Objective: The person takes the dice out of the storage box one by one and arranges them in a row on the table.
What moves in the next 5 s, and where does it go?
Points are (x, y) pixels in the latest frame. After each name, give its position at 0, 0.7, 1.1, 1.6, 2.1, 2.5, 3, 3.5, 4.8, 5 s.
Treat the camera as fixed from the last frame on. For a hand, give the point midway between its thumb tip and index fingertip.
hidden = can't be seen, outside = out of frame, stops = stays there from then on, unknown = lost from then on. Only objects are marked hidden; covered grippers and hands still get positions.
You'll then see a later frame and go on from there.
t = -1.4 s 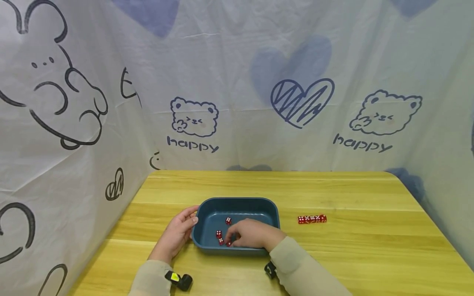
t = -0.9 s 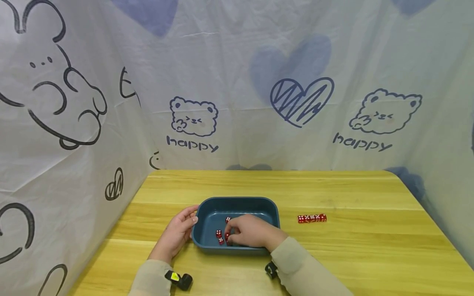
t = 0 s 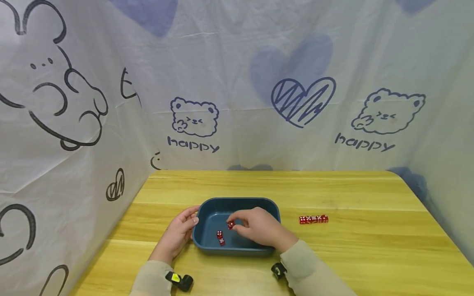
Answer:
red die: (231, 224) (247, 215) (253, 213) (265, 213) (279, 212) (291, 212) (308, 211) (318, 211) (330, 219) (330, 219)
right hand: (229, 221) (243, 213) (249, 211) (260, 211) (273, 210) (285, 209) (301, 208) (310, 207) (322, 214) (321, 215)

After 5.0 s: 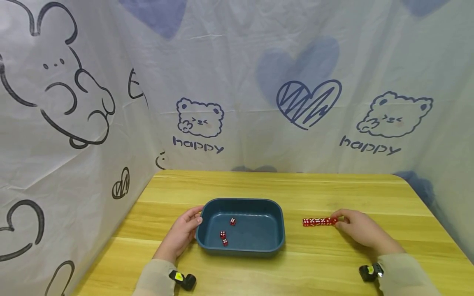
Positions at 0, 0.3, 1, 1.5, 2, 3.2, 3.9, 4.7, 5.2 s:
right hand: (325, 217) (325, 217) (324, 216) (323, 211) (315, 211) (289, 214) (270, 213) (241, 214) (231, 218)

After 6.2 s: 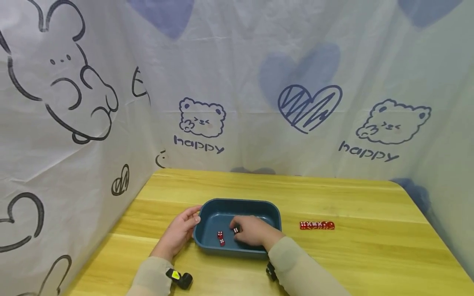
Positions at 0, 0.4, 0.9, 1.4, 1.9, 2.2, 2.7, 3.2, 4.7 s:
red die: (236, 230) (235, 234) (231, 232) (235, 221) (249, 216) (254, 214) (268, 212) (287, 212) (336, 221)
right hand: (231, 229) (232, 231) (227, 229) (230, 219) (243, 213) (247, 212) (261, 209) (280, 210) (326, 216)

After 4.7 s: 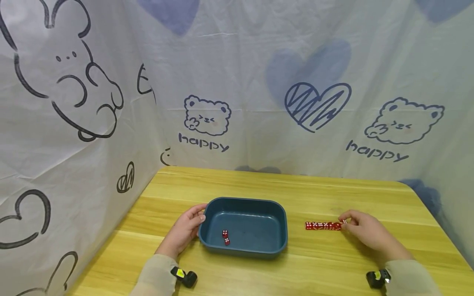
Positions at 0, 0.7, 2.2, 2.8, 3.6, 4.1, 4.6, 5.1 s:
right hand: (332, 217) (331, 220) (332, 214) (311, 211) (286, 213) (270, 214) (250, 219) (236, 230)

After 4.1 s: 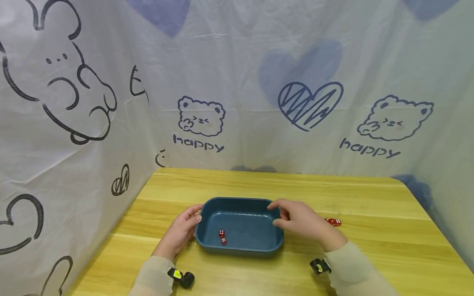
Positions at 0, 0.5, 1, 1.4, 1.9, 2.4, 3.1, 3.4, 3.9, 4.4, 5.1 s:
red die: (223, 241) (223, 241) (223, 241) (223, 241) (223, 241) (223, 241) (229, 243) (230, 243) (229, 241) (229, 227) (247, 216)
right hand: (266, 213) (246, 218) (232, 230) (228, 231) (226, 233) (223, 230) (225, 243) (228, 241) (226, 238) (227, 223) (243, 213)

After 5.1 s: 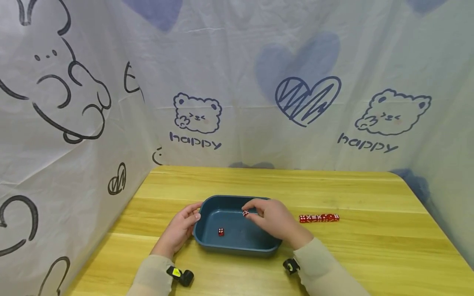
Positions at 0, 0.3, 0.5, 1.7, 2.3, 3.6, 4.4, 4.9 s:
red die: (245, 213) (259, 209) (268, 207) (330, 205) (342, 212) (340, 218) (341, 219) hidden
right hand: (241, 211) (254, 206) (262, 204) (321, 200) (332, 209) (332, 214) (330, 214) (324, 208)

